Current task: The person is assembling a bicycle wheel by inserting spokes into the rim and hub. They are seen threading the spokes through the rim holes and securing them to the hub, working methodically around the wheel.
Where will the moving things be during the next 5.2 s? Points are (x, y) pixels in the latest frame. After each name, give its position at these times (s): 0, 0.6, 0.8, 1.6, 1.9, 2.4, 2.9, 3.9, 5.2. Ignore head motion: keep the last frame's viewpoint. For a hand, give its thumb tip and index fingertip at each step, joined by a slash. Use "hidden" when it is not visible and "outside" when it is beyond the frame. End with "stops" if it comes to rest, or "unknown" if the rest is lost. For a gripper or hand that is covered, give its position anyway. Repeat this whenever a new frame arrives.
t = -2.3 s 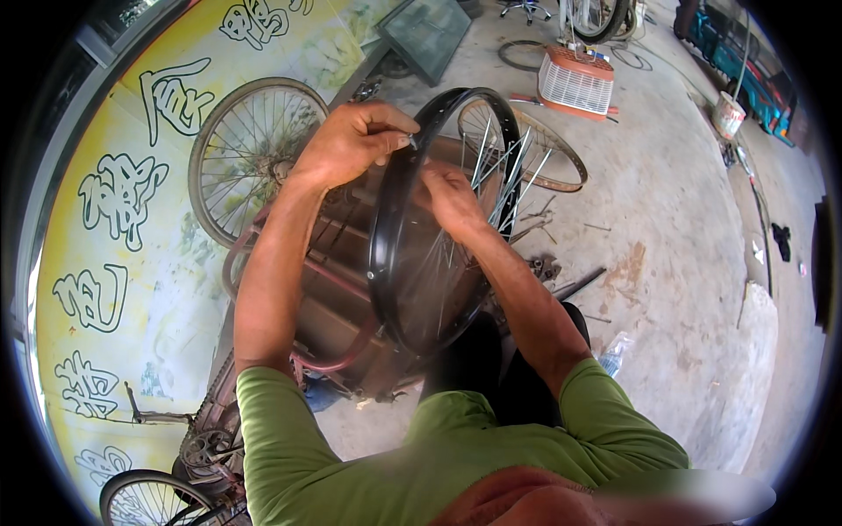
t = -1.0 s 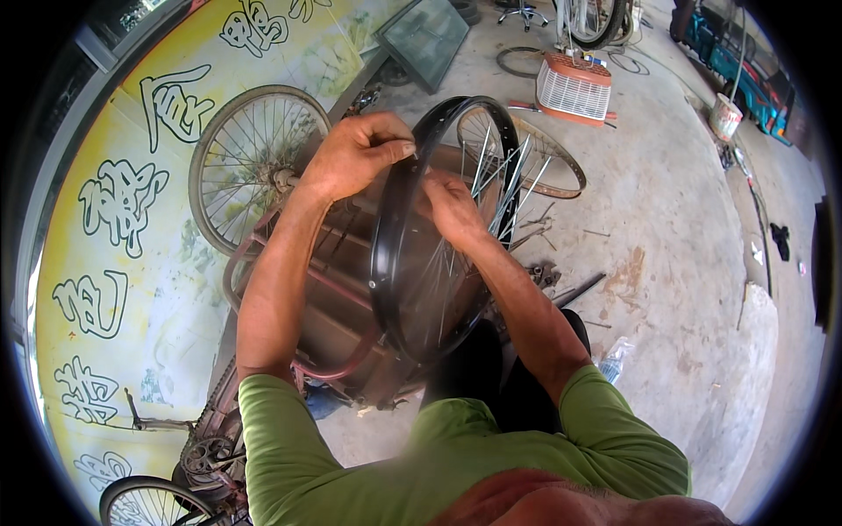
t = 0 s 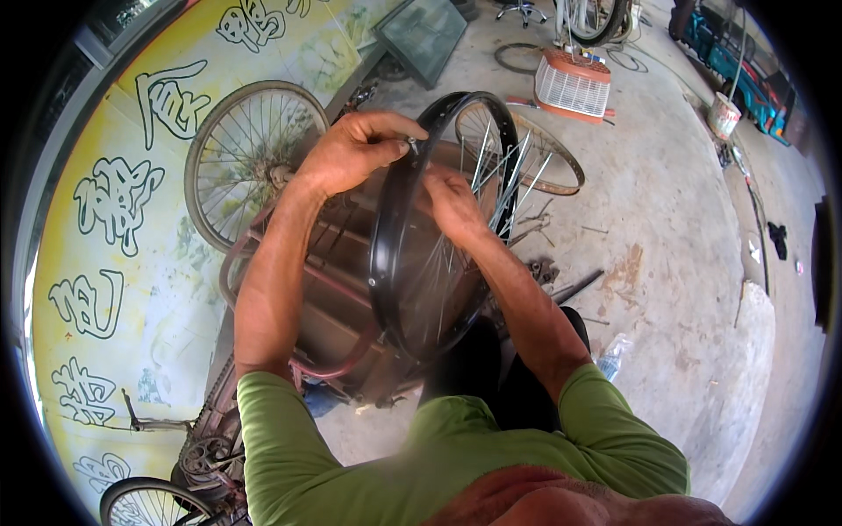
black bicycle wheel rim with spokes: (443, 227) (443, 226) (442, 228) (440, 228) (440, 227) (419, 235) (414, 242) (403, 231) (380, 235)
small silver spoke nipple: (413, 145) (414, 143) (414, 143) (416, 141) (416, 141) (389, 140) (400, 156) (393, 156) (368, 150)
left hand: (406, 143)/(419, 134) (407, 144)/(415, 131) (414, 144)/(420, 134) (408, 136)/(416, 128) (397, 137)/(402, 130) (375, 186)/(385, 192) (373, 210)/(390, 217) (354, 216)/(380, 198) (350, 199)/(359, 209)
right hand: (424, 161)/(414, 189) (427, 160)/(413, 185) (428, 161)/(412, 184) (427, 159)/(414, 186) (427, 161)/(413, 187) (422, 231)/(424, 212) (425, 268)/(424, 253) (404, 234)/(413, 237) (390, 213)/(413, 232)

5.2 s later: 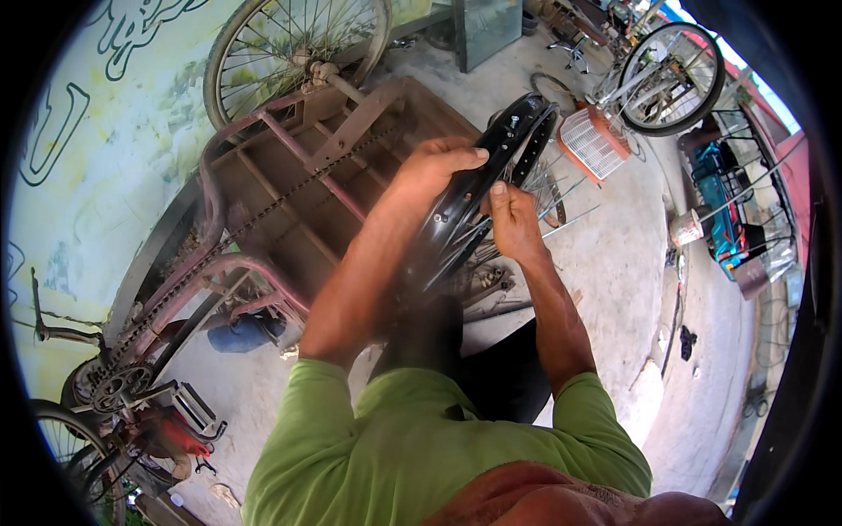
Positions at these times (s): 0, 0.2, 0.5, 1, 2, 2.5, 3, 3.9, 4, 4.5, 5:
black bicycle wheel rim with spokes: (475, 197) (472, 197) (474, 200) (479, 196) (490, 207) (508, 206) (512, 205) (505, 215) (504, 215) (506, 212) (511, 209)
small silver spoke nipple: (514, 121) (514, 121) (514, 124) (519, 127) (533, 139) (545, 152) stops
left hand: (484, 152)/(483, 165) (482, 151)/(484, 163) (482, 153)/(487, 165) (481, 160)/(482, 161) (490, 179)/(493, 176) (504, 193)/(507, 189) (504, 193)/(509, 186) (506, 186)/(511, 190) stops
right hand: (494, 183)/(485, 206) (491, 183)/(484, 208) (488, 179)/(485, 204) (487, 184)/(482, 197) (492, 194)/(484, 199) (504, 204)/(491, 203) stops

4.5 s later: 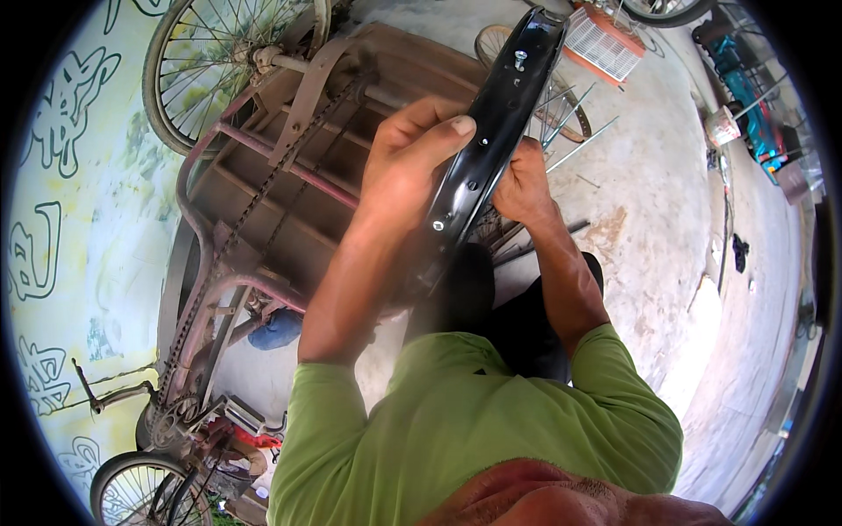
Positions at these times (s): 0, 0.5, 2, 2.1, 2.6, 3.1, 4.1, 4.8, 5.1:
black bicycle wheel rim with spokes: (487, 155) (490, 149) (476, 149) (476, 150) (465, 141) (471, 141) stops
small silver spoke nipple: (520, 58) (519, 58) (495, 44) (498, 44) (458, 40) (446, 45) (455, 44) (466, 46) (470, 48)
left hand: (464, 123)/(476, 125) (463, 126)/(477, 121) (443, 104)/(459, 112) (444, 105)/(457, 116) (395, 78)/(416, 90) (414, 148)/(407, 146) (401, 137)/(396, 131) (416, 128)/(426, 109) (430, 138)/(436, 120)
right hand: (481, 143)/(471, 151) (481, 146)/(467, 140) (510, 115)/(510, 113) (511, 114)/(511, 110) (470, 116)/(465, 112) (469, 125)/(460, 117) (473, 120)/(463, 116) (476, 124)/(467, 116) (478, 126)/(469, 117)

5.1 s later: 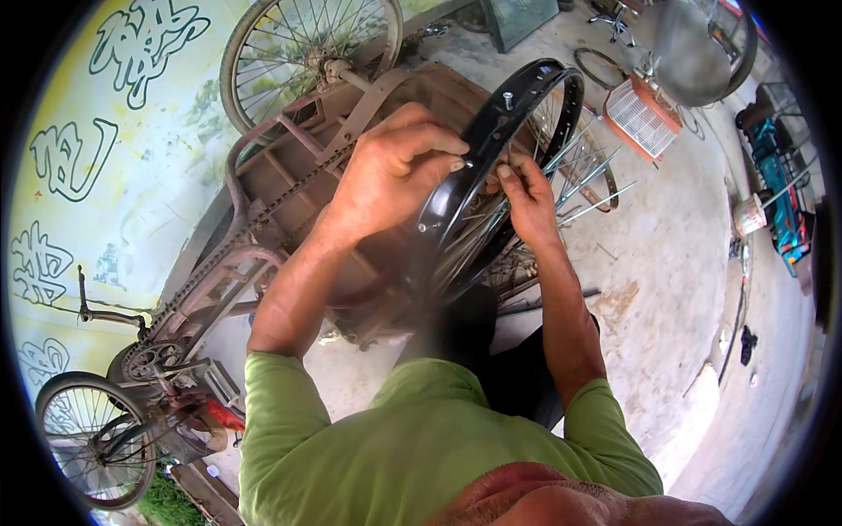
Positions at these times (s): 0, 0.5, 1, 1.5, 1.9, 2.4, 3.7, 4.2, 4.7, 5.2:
small silver spoke nipple: (508, 99) (509, 99) (521, 106) (526, 112) (521, 120) (525, 120) (524, 119) (522, 118) (521, 100) (514, 96)
small silver spoke nipple: (466, 162) (467, 162) (479, 172) (476, 174) (473, 176) (470, 179) (472, 179) (470, 177) (465, 163) hidden
left hand: (453, 163)/(460, 148) (456, 164)/(459, 145) (470, 181)/(476, 161) (478, 179)/(489, 161) (462, 187)/(478, 177) (466, 191)/(472, 167) (468, 192)/(476, 168) (472, 194)/(471, 170) (470, 179)/(469, 158) (457, 154)/(455, 140)

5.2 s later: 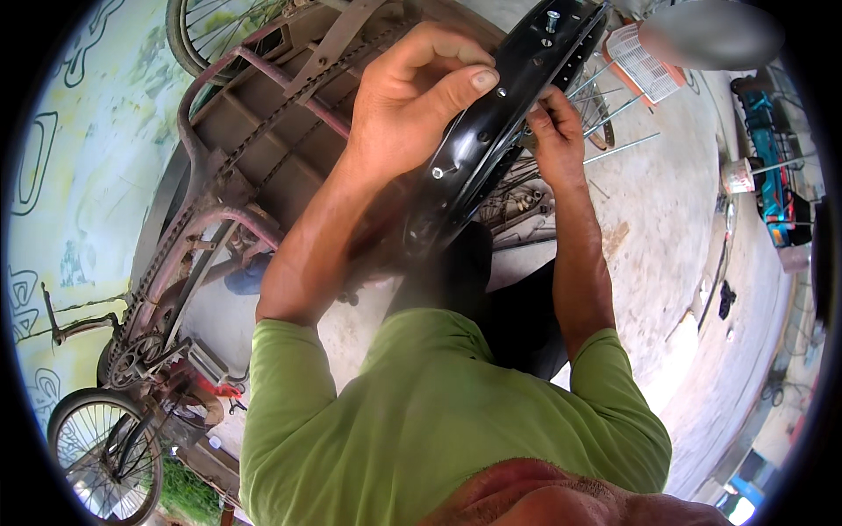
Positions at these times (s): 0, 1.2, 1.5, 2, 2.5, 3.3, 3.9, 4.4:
black bicycle wheel rim with spokes: (508, 116) (518, 153) (521, 160) (518, 152) (538, 137) (549, 132) stops
small silver spoke nipple: (553, 20) (584, 61) (584, 54) (586, 42) (588, 56) (589, 61) (584, 67) (558, 83)
small silver spoke nipple: hidden (516, 170) (541, 136) (533, 130) (529, 147) (526, 153) (522, 160) (498, 181)
small silver spoke nipple: hidden hidden (492, 89) (482, 92) (487, 106) (488, 115) (487, 121) (480, 120)
left hand: (489, 80)/(485, 62) (493, 83)/(498, 87) (468, 62)/(480, 70) (466, 68)/(484, 76) (476, 83)/(494, 92) (475, 89)/(495, 102) (478, 97)/(492, 110) (476, 96)/(482, 107)
right hand: (526, 101)/(521, 89) (581, 79)/(558, 66) (541, 87)/(517, 81) (524, 86)/(503, 77) (590, 103)/(589, 85) (564, 115)/(572, 91) (561, 118)/(577, 90) (534, 132)/(560, 104)

